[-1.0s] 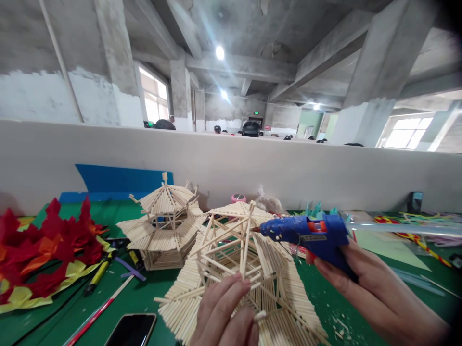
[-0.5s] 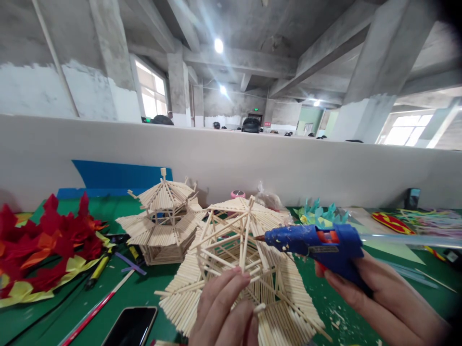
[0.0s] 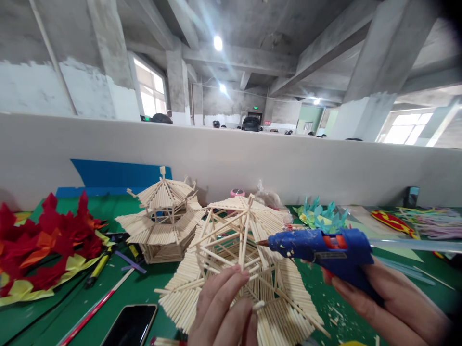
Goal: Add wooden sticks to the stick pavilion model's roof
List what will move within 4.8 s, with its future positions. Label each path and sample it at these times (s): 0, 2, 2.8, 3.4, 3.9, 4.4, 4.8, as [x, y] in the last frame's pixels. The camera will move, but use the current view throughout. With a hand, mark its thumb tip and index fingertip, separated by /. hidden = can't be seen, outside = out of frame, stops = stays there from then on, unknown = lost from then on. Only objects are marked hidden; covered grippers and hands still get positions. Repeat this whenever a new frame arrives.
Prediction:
blue hot glue gun: [328, 251] [360, 277] [383, 308] stops
short wooden stick: [258, 306] [237, 299] [268, 290] [263, 257] [262, 251] [260, 247] [259, 245]
left hand: [241, 307]/[251, 309] [231, 313]/[239, 312] [268, 271]/[268, 289] [240, 274]/[253, 255] [239, 278]/[259, 258] [241, 273]/[263, 260] [240, 274]/[263, 258]
right hand: [339, 303]/[322, 263] [367, 291]/[368, 295] [280, 334]/[281, 250] [267, 278]/[261, 219] [265, 273]/[257, 217] [267, 265]/[254, 218] [266, 267]/[256, 214]

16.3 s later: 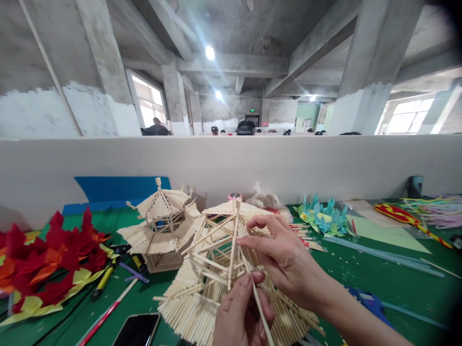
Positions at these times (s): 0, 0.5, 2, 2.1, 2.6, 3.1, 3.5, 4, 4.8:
right hand: [259, 254]/[236, 244] [265, 245]/[241, 232] [274, 244]/[257, 233] [274, 244]/[257, 234] [274, 245]/[257, 234] [273, 244]/[257, 234] [270, 245]/[251, 234] [259, 248]/[234, 240] [257, 247]/[234, 241]

